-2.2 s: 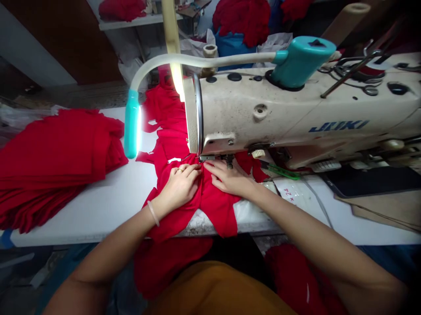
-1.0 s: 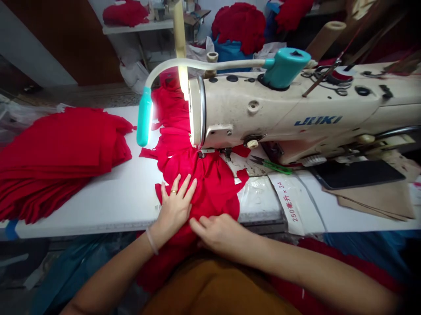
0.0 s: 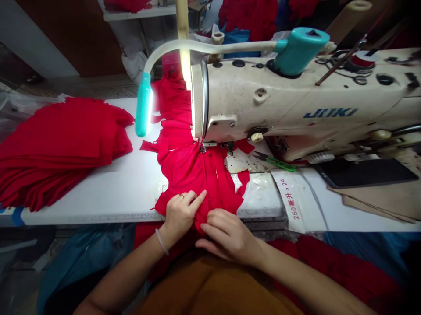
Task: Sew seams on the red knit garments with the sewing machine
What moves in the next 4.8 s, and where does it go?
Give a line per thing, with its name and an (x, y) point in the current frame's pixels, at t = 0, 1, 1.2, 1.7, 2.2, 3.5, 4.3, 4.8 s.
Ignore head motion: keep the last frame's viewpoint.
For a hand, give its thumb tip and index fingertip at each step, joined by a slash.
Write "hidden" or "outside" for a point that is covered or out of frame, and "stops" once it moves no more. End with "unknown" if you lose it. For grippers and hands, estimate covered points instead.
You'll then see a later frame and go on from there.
red knit garment: (196, 179) (196, 174) (194, 175) (195, 166) (199, 172) (198, 175) (199, 172) (199, 171)
left hand: (195, 200)/(205, 191) (193, 207)/(206, 200) (193, 203)/(205, 195) (192, 180)/(202, 172) (189, 163)/(198, 156) (202, 190)/(202, 187) (206, 195)/(208, 193) (202, 197)/(209, 192)
right hand: (203, 235)/(204, 228) (217, 189)/(206, 180) (213, 176)/(204, 168) (235, 169)/(224, 169) (221, 232)/(222, 232) (209, 225)/(210, 198) (211, 224)/(207, 204) (212, 225)/(213, 200)

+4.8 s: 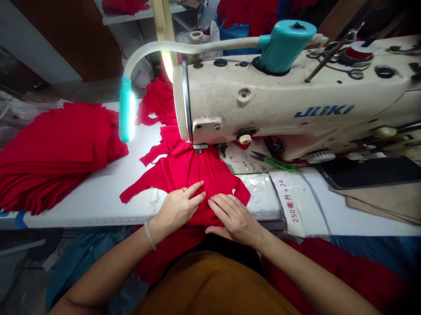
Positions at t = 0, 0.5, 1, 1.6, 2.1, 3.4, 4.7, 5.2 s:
red knit garment: (193, 173) (190, 171) (187, 168) (192, 167) (190, 165) hidden hidden hidden
left hand: (196, 199)/(203, 194) (194, 178)/(198, 174) (188, 157)/(194, 155) (193, 171)/(195, 168) (187, 169)/(198, 163) unknown
right hand: (206, 228)/(207, 202) (200, 200)/(204, 180) (193, 177)/(197, 161) (204, 170)/(204, 169) (215, 168)/(212, 157) unknown

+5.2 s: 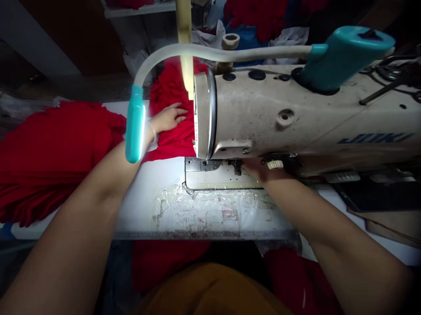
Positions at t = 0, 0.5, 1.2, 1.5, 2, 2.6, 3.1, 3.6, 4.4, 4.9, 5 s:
red knit garment: hidden (54, 144) (86, 190) (170, 216) (165, 212) (165, 225) (164, 224) (222, 218) (209, 204) (209, 197) (209, 197)

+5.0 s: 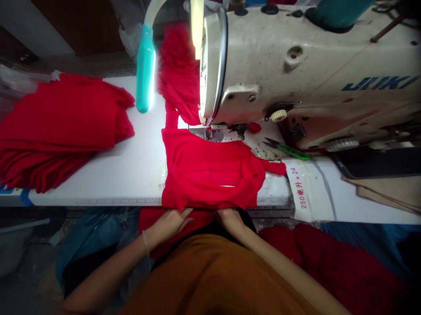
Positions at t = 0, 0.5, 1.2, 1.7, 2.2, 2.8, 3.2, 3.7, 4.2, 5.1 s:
red knit garment: (210, 172) (209, 173) (211, 176) (211, 178) (211, 180) (201, 180) (203, 170) (202, 170) (205, 171) (205, 160)
right hand: (212, 207)/(207, 207) (221, 212)/(216, 208) (199, 238)/(199, 233) (212, 223)/(208, 223) (230, 206)/(226, 205) (196, 228)/(181, 222) (219, 170)/(212, 170) (219, 170)/(213, 171) (219, 171)/(214, 173) (219, 154)/(213, 137)

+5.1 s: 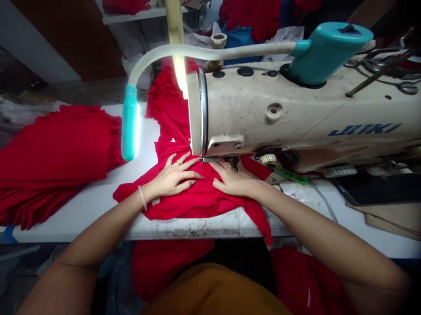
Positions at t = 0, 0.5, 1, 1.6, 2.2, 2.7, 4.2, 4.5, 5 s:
red knit garment: (201, 186) (202, 184) (204, 181) (200, 185) (202, 195) (200, 197) (203, 206) (199, 205) (199, 210)
right hand: (215, 179)/(208, 160) (314, 171)/(310, 169) (351, 175)/(351, 174) (209, 177)/(208, 164) (210, 178)/(207, 159) (206, 185)/(203, 182) (230, 261)/(231, 267) (194, 260)/(182, 245) (202, 279)/(196, 273)

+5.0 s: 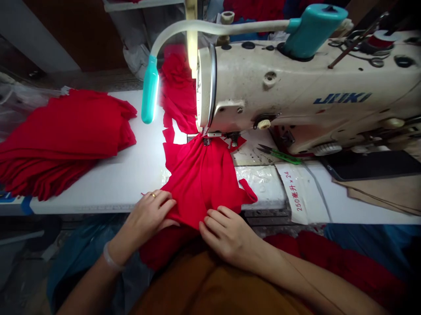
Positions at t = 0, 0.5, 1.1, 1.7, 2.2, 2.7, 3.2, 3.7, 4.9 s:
red knit garment: (203, 181) (202, 183) (204, 176) (204, 171) (211, 168) (207, 174) (209, 170) (207, 168) (204, 164)
left hand: (181, 216)/(179, 208) (190, 188)/(192, 181) (202, 202)/(210, 195) (205, 192)/(210, 188) (199, 171)/(205, 171) (194, 155)/(203, 152) (200, 173)/(201, 174) (208, 182)/(210, 181) (203, 174)/(209, 170)
right hand: (205, 232)/(200, 230) (221, 203)/(221, 193) (218, 207)/(215, 198) (221, 193)/(216, 178) (239, 164)/(222, 159) (218, 224)/(217, 223) (203, 226)/(205, 201) (198, 230)/(199, 205) (214, 160)/(212, 147)

